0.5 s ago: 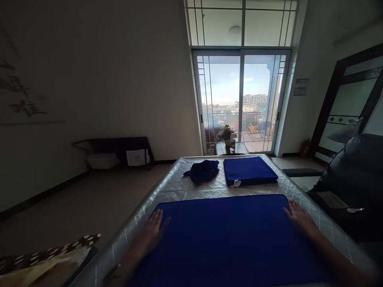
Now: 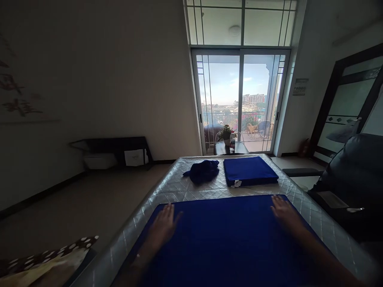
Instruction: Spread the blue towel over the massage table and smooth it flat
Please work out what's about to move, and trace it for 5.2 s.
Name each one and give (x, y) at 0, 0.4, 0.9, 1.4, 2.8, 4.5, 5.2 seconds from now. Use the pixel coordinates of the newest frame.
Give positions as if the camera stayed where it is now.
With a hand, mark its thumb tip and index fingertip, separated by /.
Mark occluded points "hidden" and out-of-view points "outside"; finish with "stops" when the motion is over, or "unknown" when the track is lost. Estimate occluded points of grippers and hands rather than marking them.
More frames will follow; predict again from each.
left hand: (183, 215)/(176, 207) (228, 211)/(225, 201) (170, 213)/(166, 205) (171, 213)/(167, 205) (221, 210)/(217, 200) (208, 204)/(207, 196) (216, 209)/(216, 200)
right hand: (262, 207)/(261, 198) (231, 209)/(231, 199) (283, 205)/(284, 197) (283, 205)/(284, 197) (234, 209)/(235, 199) (247, 203)/(245, 194) (239, 205)/(240, 196)

